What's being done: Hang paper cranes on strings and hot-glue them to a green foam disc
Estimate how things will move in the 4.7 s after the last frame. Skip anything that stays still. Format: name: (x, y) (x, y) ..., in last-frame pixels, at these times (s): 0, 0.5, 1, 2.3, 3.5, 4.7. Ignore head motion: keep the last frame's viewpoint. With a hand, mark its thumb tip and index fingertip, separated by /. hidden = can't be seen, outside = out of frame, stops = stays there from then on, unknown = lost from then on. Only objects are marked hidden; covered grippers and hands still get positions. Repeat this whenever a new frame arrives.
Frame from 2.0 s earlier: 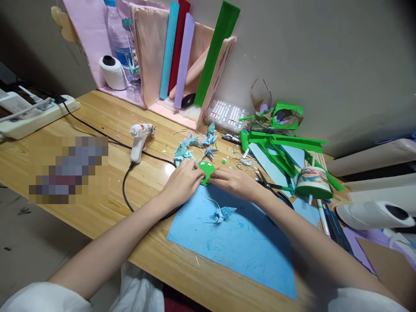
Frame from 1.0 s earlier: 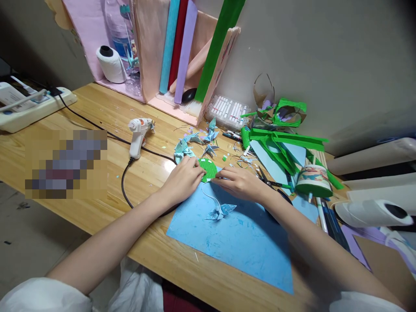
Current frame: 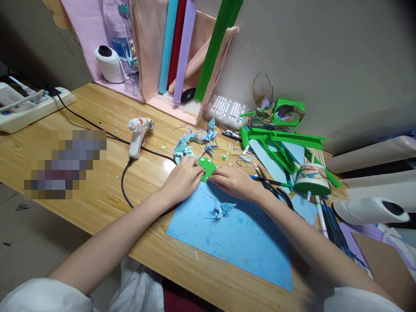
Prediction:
white hot glue gun: (138, 132) (138, 132) (138, 132) (133, 149) (293, 201) (308, 205)
light blue paper crane: (211, 126) (211, 126) (211, 126) (211, 126) (214, 123) (251, 168)
left hand: (204, 174)/(205, 174) (204, 174)/(205, 174) (201, 174)/(205, 174) (131, 186)/(120, 189) (212, 125)/(213, 123) (249, 158)/(254, 153)
right hand: (215, 180)/(209, 181) (217, 180)/(212, 180) (213, 180)/(208, 180) (102, 185)/(114, 178) (283, 208)/(268, 195) (294, 213)/(277, 202)

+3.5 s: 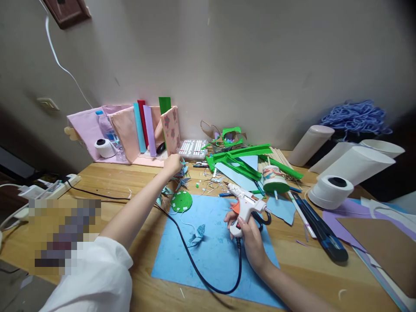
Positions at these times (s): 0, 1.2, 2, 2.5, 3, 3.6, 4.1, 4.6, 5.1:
white hot glue gun: (245, 206) (253, 206) (253, 205) (254, 206) (234, 192) (211, 187) (196, 183) (196, 176) (215, 186)
light blue paper crane: (183, 163) (215, 189) (209, 191) (211, 227) (211, 228) (214, 232) stops
left hand: (181, 165)/(183, 163) (209, 182)/(213, 176) (213, 189)/(211, 191) (209, 221)/(213, 218) (207, 217)/(211, 211) (207, 223)/(213, 217) (204, 221)/(208, 213) (201, 220)/(206, 213) (209, 229)/(215, 217)
right hand: (239, 215)/(231, 208) (246, 216)/(238, 212) (245, 217)/(238, 214) (246, 217)/(241, 209) (229, 204)/(224, 201) (211, 194)/(205, 194) (196, 191)/(190, 192) (196, 187)/(191, 188) (216, 196)/(210, 197)

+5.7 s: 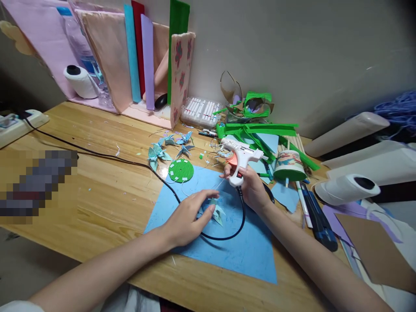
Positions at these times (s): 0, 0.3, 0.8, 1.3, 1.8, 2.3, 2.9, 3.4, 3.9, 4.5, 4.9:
white hot glue gun: (241, 156) (244, 157) (252, 157) (220, 151) (203, 154) (217, 153) (231, 169) (227, 175) stops
light blue paper crane: (218, 213) (213, 202) (212, 199) (216, 209) (216, 210) (218, 210) (217, 205) stops
left hand: (214, 205)/(220, 195) (201, 191)/(200, 191) (220, 179)/(219, 176) (213, 193)/(213, 202) (197, 187)/(197, 187) (193, 187)/(196, 185) (195, 186)/(194, 183) (192, 187)/(195, 181) (190, 188)/(195, 182) (191, 185)/(194, 181) (194, 188)/(195, 183)
right hand: (238, 167)/(230, 166) (241, 171)/(232, 171) (247, 171)/(237, 172) (218, 165)/(206, 161) (201, 166)/(191, 163) (213, 167)/(203, 168) (227, 179)/(217, 179) (224, 185)/(223, 195) (225, 182)/(224, 192) (226, 181)/(228, 195) (224, 183)/(224, 193)

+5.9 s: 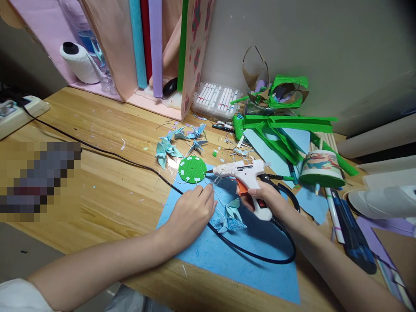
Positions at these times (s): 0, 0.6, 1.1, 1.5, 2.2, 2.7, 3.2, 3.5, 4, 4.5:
white hot glue gun: (248, 176) (246, 176) (246, 175) (246, 176) (252, 176) (235, 166) (128, 147) (101, 143) (105, 139) (105, 139)
left hand: (215, 202)/(213, 194) (216, 204)/(214, 195) (214, 203)/(214, 197) (215, 203)/(215, 194) (215, 204)/(214, 195) (174, 221)/(187, 216) (91, 178)/(90, 166) (99, 179)/(97, 169) (181, 183)/(186, 177) (206, 169)/(211, 171)
right hand: (244, 189)/(246, 203) (242, 189)/(243, 199) (244, 189)/(244, 197) (244, 190)/(243, 197) (246, 188)/(244, 200) (220, 176)/(213, 210) unknown

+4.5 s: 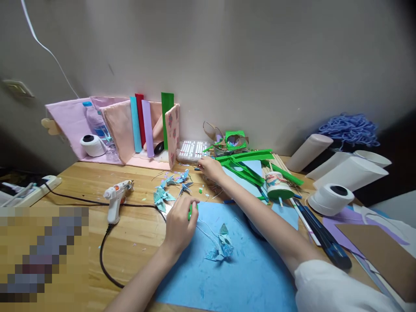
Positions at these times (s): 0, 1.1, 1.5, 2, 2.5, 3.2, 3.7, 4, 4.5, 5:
left hand: (194, 205)/(198, 206) (177, 201)/(183, 200) (177, 201)/(183, 200) (181, 199)/(186, 200) (186, 202)/(189, 198) (186, 202)/(190, 201) (187, 203)/(191, 204) (188, 204)/(190, 203) (185, 206)/(191, 203) (178, 201)/(185, 196)
right hand: (200, 167)/(198, 168) (195, 167)/(193, 168) (193, 168)/(192, 170) (197, 207)/(198, 208) (197, 208)/(197, 209) (200, 211)/(198, 212) (201, 210)/(198, 210) (199, 210)/(198, 211) (199, 209)/(196, 212) (198, 181)/(193, 181)

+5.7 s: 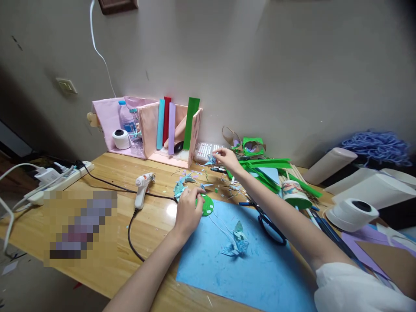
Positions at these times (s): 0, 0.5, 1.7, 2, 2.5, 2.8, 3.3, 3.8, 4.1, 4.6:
blue paper crane: (211, 160) (216, 165) (255, 166) (256, 170) (245, 176) (242, 176) (237, 184) (235, 183) (234, 185) (229, 188)
gray-blue paper crane: (203, 187) hidden (204, 200) (208, 181) (202, 174) (199, 170) stops
left hand: (199, 194)/(205, 193) (218, 174)/(218, 176) (209, 208)/(205, 200) (211, 183)/(204, 183) (213, 167)/(209, 167) (234, 189)/(231, 193) (216, 191)/(214, 194) (217, 198)/(212, 195) (204, 189)/(202, 192) (147, 200)/(140, 195)
right hand: (212, 155)/(212, 155) (219, 158)/(221, 158) (258, 161)/(259, 160) (257, 165)/(258, 165) (245, 171)/(247, 172) (245, 170)/(247, 170) (240, 178)/(238, 178) (239, 176)/(236, 177) (231, 184)/(228, 185) (177, 201)/(179, 201)

